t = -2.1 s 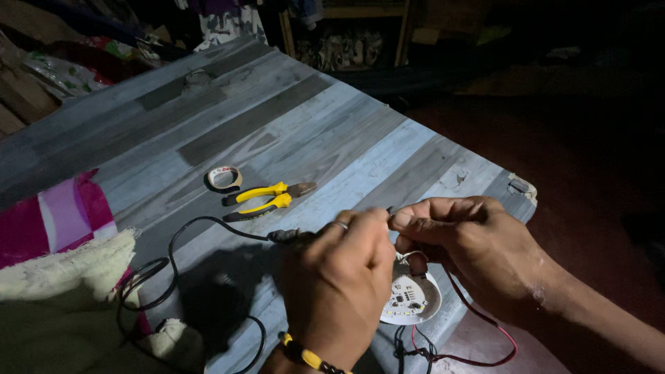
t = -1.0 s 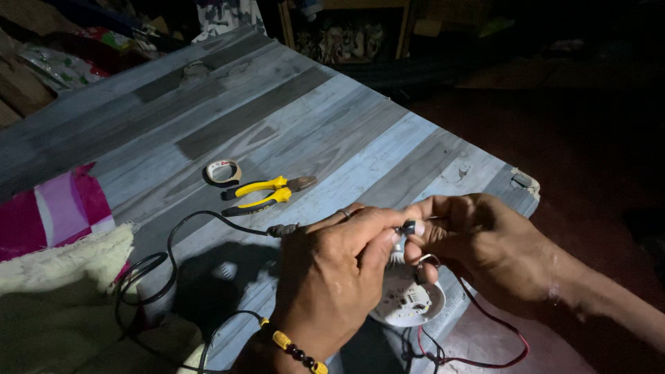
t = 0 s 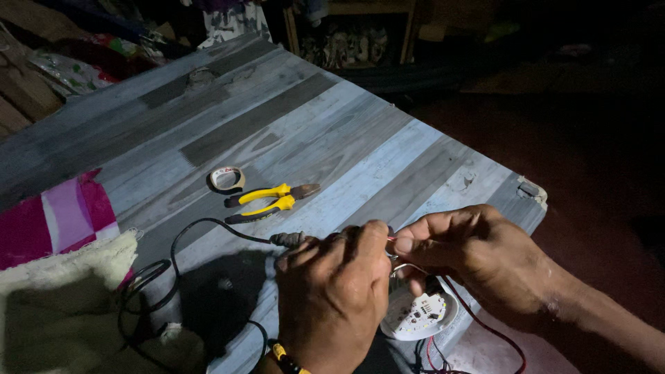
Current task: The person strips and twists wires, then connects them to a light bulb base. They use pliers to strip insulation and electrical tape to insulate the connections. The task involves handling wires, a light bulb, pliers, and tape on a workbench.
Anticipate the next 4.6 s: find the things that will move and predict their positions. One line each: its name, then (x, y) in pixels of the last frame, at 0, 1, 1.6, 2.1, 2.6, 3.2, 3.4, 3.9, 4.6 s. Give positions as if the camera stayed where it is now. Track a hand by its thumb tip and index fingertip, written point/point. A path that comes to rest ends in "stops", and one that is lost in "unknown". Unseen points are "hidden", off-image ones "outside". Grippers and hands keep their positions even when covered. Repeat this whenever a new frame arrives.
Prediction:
white LED light bulb with attached wires: (420, 310) (418, 299) (385, 277) (387, 271) (394, 271) (394, 250) (395, 246) (396, 250) (396, 256)
left hand: (376, 248)/(377, 233) (390, 260)/(393, 243) (349, 175)/(356, 200) (363, 193)/(368, 209) (384, 198)/(381, 209) (377, 165)/(377, 162) (376, 169)/(372, 166) (377, 175)/(371, 178) (388, 190)/(388, 170)
right hand: (415, 249)/(406, 254) (435, 213)/(417, 233) (401, 205)/(383, 215) (405, 188)/(389, 194) (420, 190)/(397, 199) (395, 155)/(389, 170) (394, 157)/(381, 166) (392, 191)/(386, 179) (395, 193)/(387, 208)

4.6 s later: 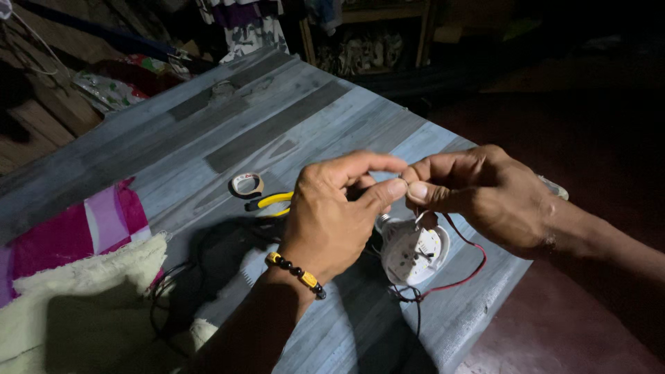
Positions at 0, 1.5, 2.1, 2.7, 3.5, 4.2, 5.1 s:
white LED light bulb with attached wires: (412, 250) (397, 254) (407, 260) (414, 254) (391, 266) (377, 272) (389, 283)
left hand: (402, 186)/(403, 168) (400, 169)/(408, 167) (403, 172)/(393, 177) (418, 173)/(411, 178) (375, 187)/(364, 196) (368, 192)/(375, 184) (376, 195)/(372, 201)
right hand: (409, 190)/(403, 205) (414, 182)/(402, 187) (403, 206)/(404, 198) (413, 189)/(406, 201) (386, 211)/(390, 205) (383, 195)/(376, 203) (387, 216)/(380, 210)

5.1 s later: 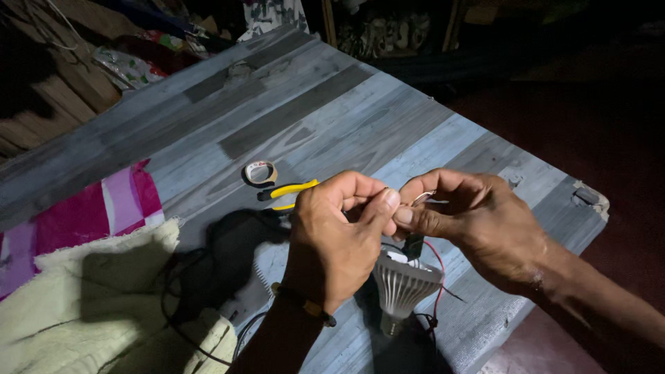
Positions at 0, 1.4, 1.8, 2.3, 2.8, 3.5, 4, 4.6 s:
white LED light bulb with attached wires: (403, 286) (437, 309) (438, 286) (403, 255) (411, 269) (411, 271) (424, 257) (424, 261)
left hand: (395, 193)/(390, 198) (413, 217)/(423, 190) (402, 197)/(393, 206) (388, 187)/(382, 197) (382, 202)/(387, 173) (387, 192)/(381, 197) (393, 188)/(381, 192) (363, 202)/(371, 191)
right hand: (405, 215)/(397, 208) (427, 218)/(420, 245) (412, 217)/(394, 216) (393, 203)/(388, 197) (397, 215)/(392, 223) (400, 222)/(393, 205) (401, 212)/(400, 219) (390, 196)/(390, 207)

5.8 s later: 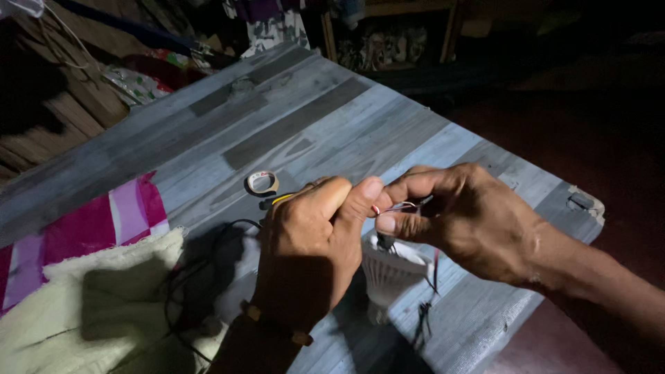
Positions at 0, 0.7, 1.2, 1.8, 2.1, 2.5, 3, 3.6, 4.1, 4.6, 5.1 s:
white LED light bulb with attached wires: (392, 272) (400, 261) (388, 282) (406, 328) (406, 310) (398, 310) (399, 311) (393, 302) (398, 303) (410, 302) (409, 300)
left hand: (373, 182)/(348, 225) (386, 192)/(393, 184) (391, 221)/(399, 220) (401, 264)/(399, 261) (370, 251)/(370, 262) (362, 245)/(362, 252) (374, 257)/(367, 278) (367, 246)/(362, 268) (384, 249)/(382, 262) (387, 253)/(387, 264) (374, 238)/(362, 256)
right hand: (382, 226)/(372, 220) (412, 154)/(400, 163) (410, 231)/(380, 228) (403, 274)/(416, 303) (402, 274)/(397, 278) (374, 284)/(381, 278) (383, 288)/(389, 282) (379, 271)/(378, 265) (375, 268)/(375, 264) (391, 271)/(398, 265) (410, 260)/(414, 256)

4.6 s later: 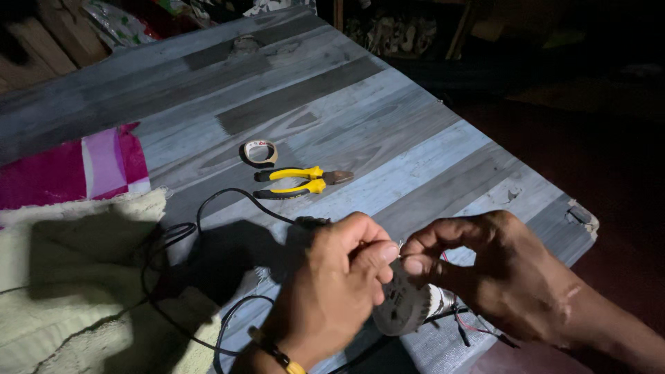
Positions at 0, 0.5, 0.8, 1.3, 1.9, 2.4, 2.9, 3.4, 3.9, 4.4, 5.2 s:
white LED light bulb with attached wires: (407, 303) (405, 300) (414, 294) (411, 274) (411, 284) (418, 304) (425, 300) (445, 289) (447, 272) (438, 273) (434, 250)
roll of black electrical tape: (258, 153) (258, 153) (258, 153) (251, 149) (262, 157) (395, 245) (437, 255) (465, 264) (461, 259) (434, 263) (383, 269)
left hand: (390, 251)/(387, 261) (378, 233)/(360, 249) (251, 174)/(254, 165) (242, 172)/(249, 157) (272, 179)/(264, 168) (397, 267)/(381, 269) (442, 261)/(422, 266) (445, 270)/(418, 244) (457, 311)/(406, 269) (420, 307)/(392, 299) (375, 300)/(350, 294)
right hand: (394, 270)/(399, 264) (413, 261)/(416, 256) (431, 256)/(445, 256) (459, 250)/(461, 242) (413, 232)/(419, 237) (429, 223)/(423, 235) (447, 234)/(438, 234) (451, 234)/(427, 233) (460, 216)/(448, 242) (451, 211)/(442, 231) (488, 192)/(481, 213)

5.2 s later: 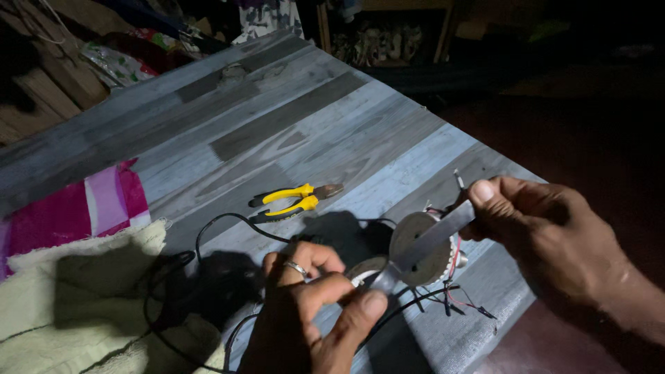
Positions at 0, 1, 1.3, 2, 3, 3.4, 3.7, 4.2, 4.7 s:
white LED light bulb with attached wires: (428, 252) (435, 242) (453, 230) (421, 251) (393, 265) (421, 232) (396, 257) (409, 253) (406, 252)
roll of black electrical tape: (369, 278) (302, 248) (281, 261) (241, 287) (226, 289) stops
strip of black electrical tape: (434, 235) (402, 225) (461, 191) (416, 229) (387, 216) (338, 286) (381, 186) (407, 169) (407, 165)
left hand: (372, 308)/(349, 305) (339, 268)/(300, 259) (273, 286)/(250, 282) (273, 275)/(253, 267) (375, 219)/(377, 241) (339, 215)/(348, 221) (385, 195)/(389, 188) (406, 177)/(405, 195) (406, 169)/(409, 187)
right hand: (471, 190)/(470, 211) (493, 191)/(486, 204) (538, 159)/(516, 190) (452, 193)/(451, 220) (434, 197)/(405, 199) (442, 177)/(431, 169) (450, 179)/(422, 184) (448, 185)/(422, 180) (448, 183)/(419, 178)

